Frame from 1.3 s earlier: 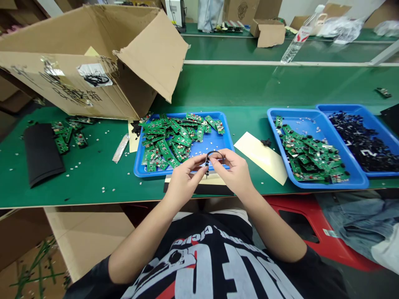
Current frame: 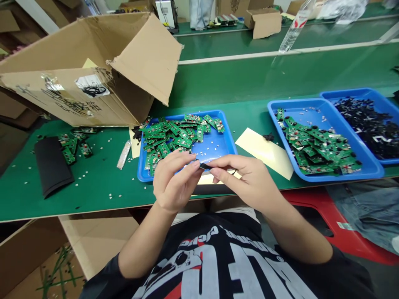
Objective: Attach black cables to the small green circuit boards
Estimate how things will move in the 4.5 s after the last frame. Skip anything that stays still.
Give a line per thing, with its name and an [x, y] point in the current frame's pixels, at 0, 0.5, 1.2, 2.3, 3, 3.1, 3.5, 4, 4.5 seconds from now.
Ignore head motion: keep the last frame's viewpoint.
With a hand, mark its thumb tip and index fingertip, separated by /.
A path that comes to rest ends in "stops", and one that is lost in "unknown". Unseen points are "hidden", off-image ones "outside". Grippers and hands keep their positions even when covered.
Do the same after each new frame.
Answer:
small green circuit board: [199, 165] [194, 165] [200, 169] [197, 177] [199, 172] [199, 174] [202, 176] [214, 172] [206, 165]
thin black cable strip: [206, 167] [205, 171] [205, 173] [203, 158] [216, 161] [203, 158] [218, 158] [217, 172] [211, 169]
left hand: [200, 169]/[203, 166] [196, 168]/[196, 172] [202, 175]/[198, 166] [192, 163]/[201, 149] [195, 167]/[202, 151] [195, 166]/[204, 152] [204, 172]/[217, 165] [207, 179]/[218, 169] [202, 171]/[210, 165]
right hand: [210, 172]/[204, 170] [209, 173]/[204, 163] [205, 167]/[202, 171] [213, 161]/[206, 165] [211, 158]/[207, 163] [213, 158]/[207, 161] [223, 163]/[218, 140] [217, 167]/[212, 164] [214, 176]/[208, 162]

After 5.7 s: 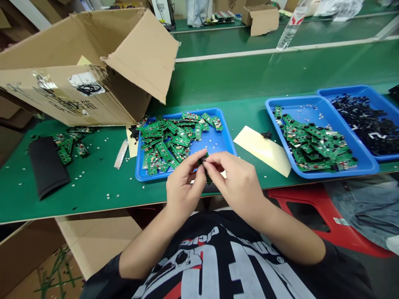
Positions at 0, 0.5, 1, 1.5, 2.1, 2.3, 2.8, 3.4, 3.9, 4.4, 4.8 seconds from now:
small green circuit board: [205, 169] [205, 173] [207, 175] [207, 176] [229, 168] [273, 143] hidden hidden hidden hidden hidden
left hand: [202, 168]/[207, 151] [202, 163]/[203, 150] [204, 165]/[206, 155] [202, 162]/[201, 155] [221, 156]/[223, 155] [235, 158]/[232, 142] [228, 161]/[231, 154] [253, 136]/[259, 132] [262, 136]/[265, 136] [269, 139]/[268, 132] [269, 139]/[266, 132]
right hand: [208, 164]/[206, 168] [212, 164]/[208, 163] [210, 161]/[208, 167] [253, 136]/[251, 131] [235, 177]/[242, 144] [280, 154]/[299, 129] [332, 138]/[356, 124] [261, 142]/[269, 130] [258, 143]/[263, 131] [258, 140]/[261, 134] [258, 143]/[266, 136]

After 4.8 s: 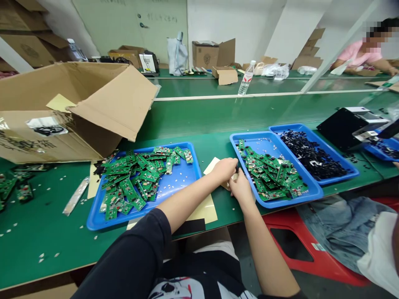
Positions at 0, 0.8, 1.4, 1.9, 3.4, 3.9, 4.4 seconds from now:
thin black cable strip: hidden hidden hidden [138, 243] [177, 220] [201, 229] [236, 241]
wide black foam strip: [184, 228] [184, 228] [182, 232] [183, 237] [163, 245] [165, 241] [155, 242]
left hand: [238, 171]/[236, 165] [213, 180]/[216, 166] [139, 248]/[135, 239] [139, 245]/[137, 243] [163, 250]/[168, 232] [167, 241]/[172, 227] [136, 202]/[127, 200]
right hand: [229, 176]/[236, 168] [231, 181]/[234, 173] [145, 248]/[135, 245] [139, 242]/[136, 243] [189, 206]/[190, 206] unknown

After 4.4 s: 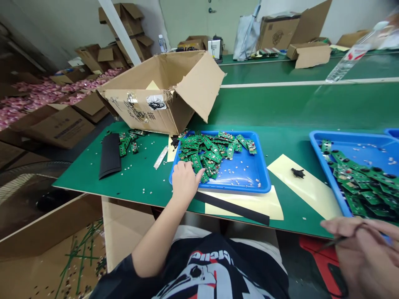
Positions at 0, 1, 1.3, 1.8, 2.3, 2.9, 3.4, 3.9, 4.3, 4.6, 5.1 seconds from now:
small green circuit board: hidden [201, 170] [229, 198] [244, 212] [247, 216] [254, 217] [255, 217] [249, 212] [247, 211] [246, 208] [245, 206]
thin black cable strip: [330, 243] [292, 210] [274, 196] [264, 198] [257, 197] [256, 196] [256, 196] [261, 197] [253, 191] stops
left hand: [203, 170]/[194, 167] [198, 158]/[196, 157] [242, 186]/[244, 179] [256, 204]/[256, 191] [254, 200]/[257, 183] [255, 203]/[263, 192] [253, 200]/[262, 192] [247, 198]/[259, 190] [249, 196]/[253, 184] [248, 193]/[251, 184] [248, 192]/[250, 184]
right hand: [351, 230]/[366, 223] [296, 214]/[296, 213] [273, 203]/[270, 203] [267, 205]/[260, 202] [269, 204]/[252, 187] [263, 204]/[258, 208] [263, 204]/[257, 209] [263, 200]/[252, 192] [260, 198]/[252, 192] [258, 200]/[249, 190] [257, 193]/[249, 187]

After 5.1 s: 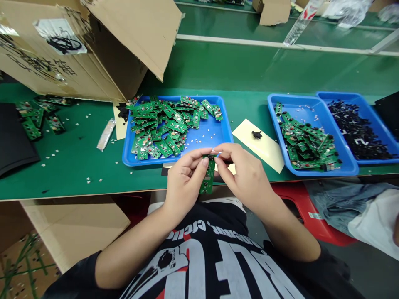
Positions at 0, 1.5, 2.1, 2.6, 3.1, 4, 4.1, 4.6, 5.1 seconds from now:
small green circuit board: [208, 174] [206, 167] [203, 159] [195, 161] [187, 157] [196, 168] [197, 171] [188, 171] [200, 175]
thin black cable strip: [214, 155] [224, 152] [211, 158] [217, 167] [199, 163] [229, 163] [229, 160] [201, 154] [211, 170]
left hand: [210, 160]/[212, 152] [210, 173]/[215, 164] [204, 165]/[211, 151] [192, 160]/[200, 154] [190, 162]/[189, 152] [196, 175]/[198, 148] [195, 175]/[201, 149] [187, 161]/[204, 164] [203, 180]/[215, 178]
right hand: [219, 160]/[211, 155] [238, 156]/[227, 150] [222, 166]/[211, 166] [232, 167]/[219, 148] [203, 168]/[208, 167] [211, 160]/[204, 165] [211, 157]/[205, 162] [213, 152]/[204, 158] [218, 156]/[202, 129]

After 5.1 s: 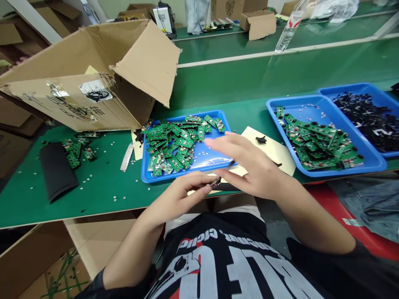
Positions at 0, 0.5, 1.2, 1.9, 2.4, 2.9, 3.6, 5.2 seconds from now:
small green circuit board: [209, 184] [206, 168] [201, 171] [200, 176] [199, 168] [202, 169] hidden hidden
thin black cable strip: [218, 179] [245, 169] [215, 173] [208, 179] [206, 173] [208, 174] hidden hidden
left hand: [212, 189]/[222, 186] [199, 171]/[209, 167] [195, 173]/[200, 178] [195, 176]/[201, 178] [200, 172]/[195, 161] [204, 175]/[198, 164] [208, 168]/[212, 157] unknown
right hand: [220, 167]/[202, 148] [254, 172]/[234, 155] [222, 178]/[220, 184] [209, 179]/[206, 162] [212, 178]/[213, 178] [211, 174]/[212, 176] [211, 166]/[210, 176] [317, 159]/[330, 157]

